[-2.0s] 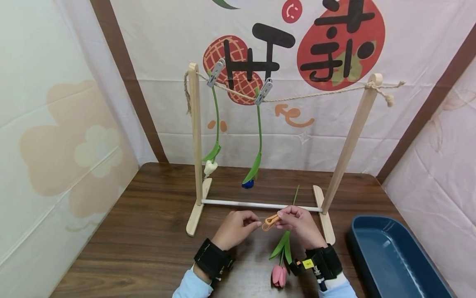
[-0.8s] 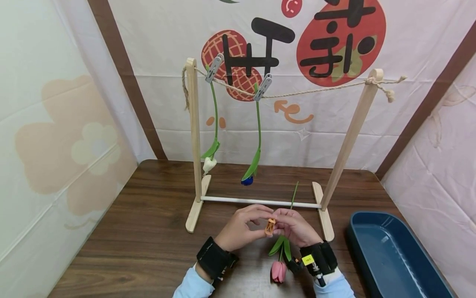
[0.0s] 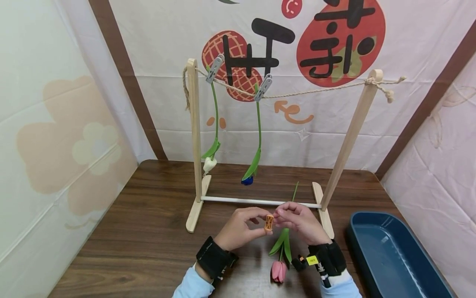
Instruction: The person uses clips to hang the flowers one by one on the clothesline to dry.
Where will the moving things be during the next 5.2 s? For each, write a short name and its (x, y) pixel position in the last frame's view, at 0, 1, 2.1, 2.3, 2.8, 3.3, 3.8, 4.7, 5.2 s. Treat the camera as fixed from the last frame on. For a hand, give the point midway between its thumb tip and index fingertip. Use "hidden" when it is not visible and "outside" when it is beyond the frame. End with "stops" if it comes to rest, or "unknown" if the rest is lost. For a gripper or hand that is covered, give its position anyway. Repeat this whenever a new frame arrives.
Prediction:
orange clothespin: (269, 223) (269, 222) (275, 220) (280, 215) (305, 200) (321, 197) stops
left hand: (263, 224) (261, 225) (263, 225) (261, 223) (260, 221) (260, 221) (269, 219) (279, 219) (279, 220)
right hand: (267, 211) (256, 225) (264, 221) (269, 215) (300, 198) (316, 193) stops

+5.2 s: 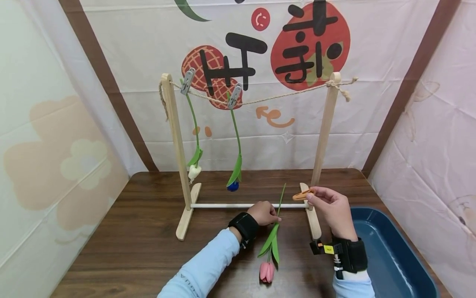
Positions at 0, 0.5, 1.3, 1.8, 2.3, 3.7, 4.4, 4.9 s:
pink tulip: (274, 233) (274, 233) (273, 232) (272, 228) (275, 215) (282, 167) (283, 159) (283, 158)
left hand: (266, 221) (265, 221) (266, 222) (267, 215) (269, 207) (273, 171) (275, 161) (274, 160)

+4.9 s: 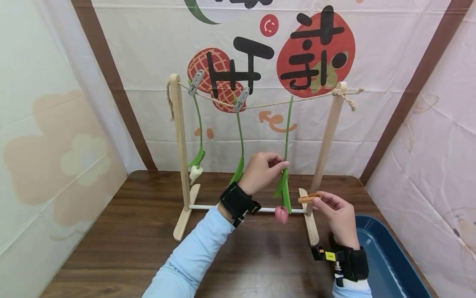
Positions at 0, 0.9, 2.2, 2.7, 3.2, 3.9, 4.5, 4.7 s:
orange clothespin: (309, 199) (328, 178) (315, 113) (309, 100) (303, 92) (299, 95) (297, 99) (297, 100)
right hand: (305, 194) (324, 176) (312, 110) (304, 96) (300, 85) (295, 87) (292, 91) (291, 92)

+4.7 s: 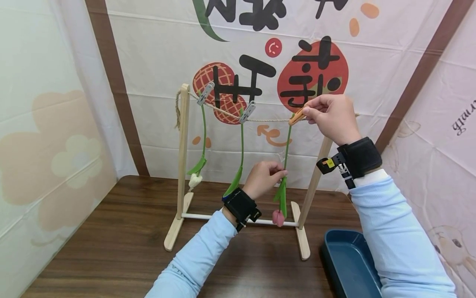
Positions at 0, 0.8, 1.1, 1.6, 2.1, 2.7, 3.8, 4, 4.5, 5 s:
left hand: (277, 174) (278, 174) (278, 175) (276, 172) (274, 173) (268, 175) (252, 185) (250, 188) (245, 196) (239, 204)
right hand: (294, 109) (293, 109) (293, 108) (296, 107) (300, 111) (293, 131) (280, 165) (278, 170) (274, 182) (269, 194)

